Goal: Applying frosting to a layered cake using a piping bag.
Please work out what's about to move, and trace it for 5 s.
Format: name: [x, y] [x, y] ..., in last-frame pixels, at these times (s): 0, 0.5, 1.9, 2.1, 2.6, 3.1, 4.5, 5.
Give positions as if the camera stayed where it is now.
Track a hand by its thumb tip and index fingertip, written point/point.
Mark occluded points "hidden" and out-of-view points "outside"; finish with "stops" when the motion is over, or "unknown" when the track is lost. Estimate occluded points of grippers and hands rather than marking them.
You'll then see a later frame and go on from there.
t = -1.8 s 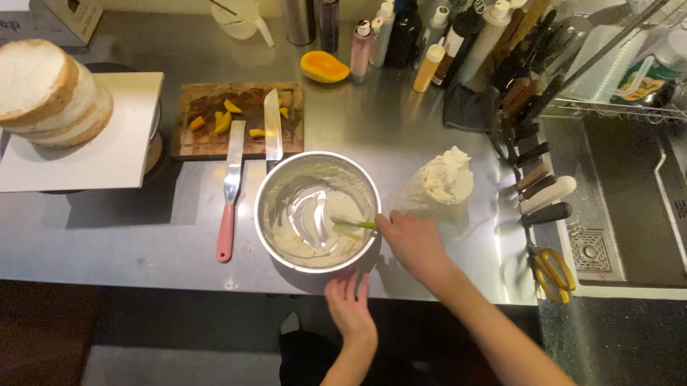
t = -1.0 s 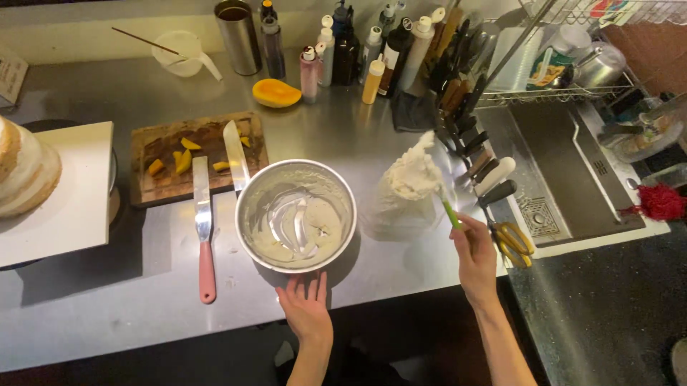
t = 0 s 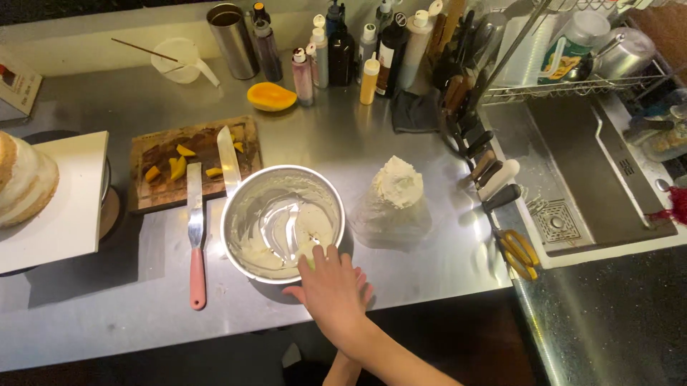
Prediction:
green-handled silicone spatula: [308, 257] [312, 272] stops
clear piping bag of white frosting: [395, 191] [408, 215] [329, 36] [279, 89] [213, 174] [313, 183] [314, 205] [245, 204]
left hand: [335, 289]/[340, 270] [360, 239]/[381, 235] [181, 76]/[214, 49] [248, 124]/[241, 70] [242, 116]/[271, 119] [341, 69]/[348, 93] [178, 300]/[181, 276] [220, 224]/[199, 191]
right hand: [289, 291]/[306, 261] [434, 228]/[421, 216] outside outside [166, 132]/[173, 119] [282, 138]/[272, 131] [316, 179]/[319, 185] [224, 187]/[238, 167]

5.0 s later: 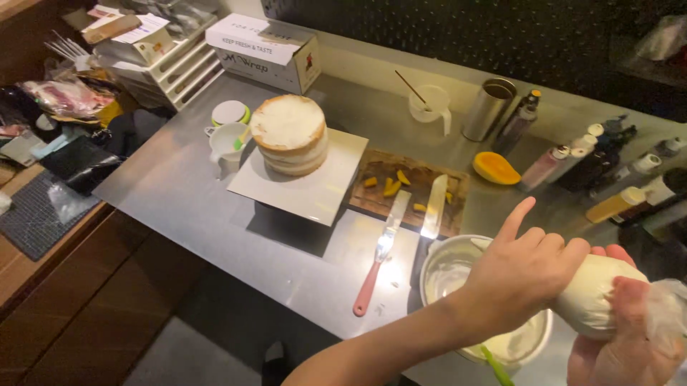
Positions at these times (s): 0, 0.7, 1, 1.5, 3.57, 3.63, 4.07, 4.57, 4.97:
clear piping bag of white frosting: [596, 295] [306, 224] [288, 216] [277, 225] hidden hidden [278, 208] [282, 206] [278, 197]
layered sponge cake on square white board: [290, 134] [301, 144] [313, 150] [308, 155] [304, 146] [303, 145] [296, 145] stops
round dark grey cake turntable: [331, 173] [298, 175] [298, 175] [292, 175] stops
left hand: [554, 296]/[572, 265] [218, 198]/[251, 202] [257, 239]/[279, 234] [233, 225]/[256, 212] [218, 219]/[246, 207] [216, 214]/[245, 206] [203, 200]/[241, 203] [196, 192]/[236, 194] [198, 194]/[237, 197]
right hand: [630, 286]/[625, 266] [336, 222]/[322, 230] [311, 219]/[291, 228] [295, 227]/[281, 235] unknown

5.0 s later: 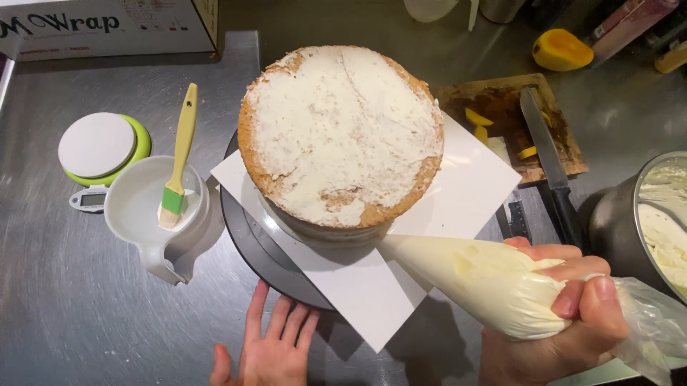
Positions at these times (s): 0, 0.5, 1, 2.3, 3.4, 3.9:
clear piping bag of white frosting: [502, 285] [490, 278] [491, 274] [511, 280] [524, 290] [520, 281]
left hand: [220, 339]/[268, 283] [212, 338]/[268, 285] [194, 347]/[265, 296] [183, 353]/[265, 294] [188, 354]/[267, 287] [178, 352]/[257, 281]
right hand: [600, 288]/[549, 314] [579, 273]/[547, 293] [578, 270]/[546, 292] [612, 274]/[573, 309] [635, 290]/[598, 319] [630, 277]/[593, 307]

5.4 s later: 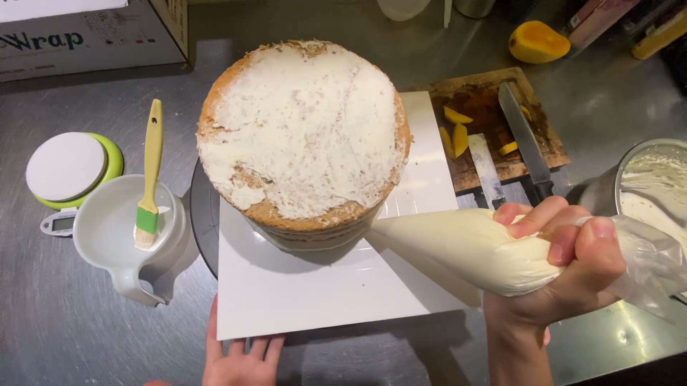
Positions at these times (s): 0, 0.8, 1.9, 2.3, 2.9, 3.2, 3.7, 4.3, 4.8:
clear piping bag of white frosting: [496, 249] [510, 249] [517, 257] [520, 259] [523, 259] [521, 258] [515, 252] [509, 244] [508, 244]
layered sponge cake on square white board: [304, 145] [318, 135] [316, 147] [312, 152] [304, 160] [297, 162] [290, 164] [287, 154] [294, 146]
left hand: [180, 346]/[223, 300] [185, 329]/[230, 291] [198, 329]/[198, 297] [191, 327]/[201, 292] [214, 330]/[216, 300] [194, 333]/[188, 304] [223, 331]/[214, 300] [199, 334]/[192, 303] [201, 332]/[207, 304]
right hand: [596, 229]/[564, 264] [620, 230]/[586, 261] [642, 244]/[601, 283] [649, 245]/[609, 281] [654, 242]/[613, 278] [648, 241]/[611, 276] [646, 232]/[606, 266] [635, 219]/[603, 254] [633, 214]/[599, 247]

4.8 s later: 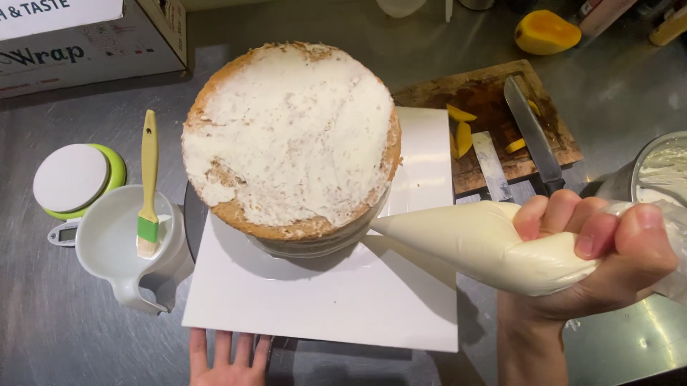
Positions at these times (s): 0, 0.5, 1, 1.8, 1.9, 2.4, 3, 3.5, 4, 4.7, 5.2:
clear piping bag of white frosting: [507, 247] [513, 250] [516, 258] hidden hidden outside [582, 227] [531, 231] [534, 249] [553, 252] [559, 253]
layered sponge cake on square white board: [292, 150] [301, 145] [312, 144] [360, 129] [360, 129] [360, 129] [360, 129] [347, 140] [346, 146] [342, 157] [343, 163]
round dark grey cake turntable: [313, 214] [314, 215] [315, 213] [474, 293] [474, 293] [474, 293] [474, 293] [374, 238] [353, 233] stops
left hand: [203, 338]/[209, 310] [198, 342]/[228, 303] [187, 338]/[198, 315] unknown
right hand: [637, 214]/[602, 250] [648, 223]/[611, 264] [665, 234]/[625, 272] unknown

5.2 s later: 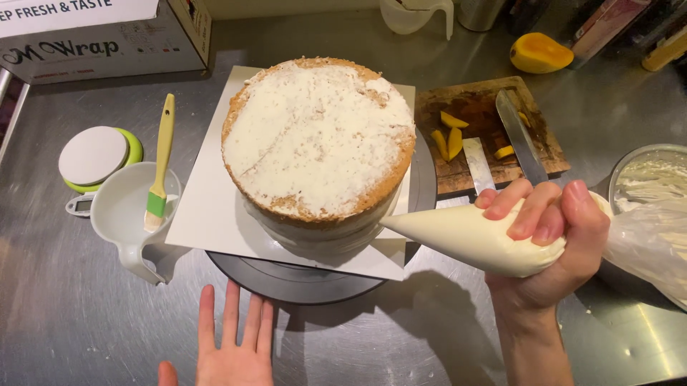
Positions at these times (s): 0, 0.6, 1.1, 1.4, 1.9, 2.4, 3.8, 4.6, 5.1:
clear piping bag of white frosting: [498, 238] [499, 237] [485, 229] [479, 221] [477, 214] [479, 206] [496, 214] [500, 223] [496, 220]
layered sponge cake on square white board: [319, 153] [309, 161] [298, 161] [295, 156] [298, 148] [299, 143] [314, 147] [311, 160] [305, 164]
left hand: [165, 354]/[211, 286] [187, 343]/[237, 287] [182, 343]/[228, 287] [183, 342]/[230, 288] [177, 343]/[233, 288] [161, 352]/[216, 293] [131, 357]/[195, 287] [137, 355]/[204, 287] [142, 346]/[212, 285]
right hand: [581, 191]/[549, 246] [576, 191]/[550, 247] [553, 182]/[534, 241] [545, 171]/[526, 233] [543, 157]/[525, 221] [546, 151]/[531, 213] [572, 161]/[552, 222] [579, 164]/[558, 232] [572, 158]/[555, 226]

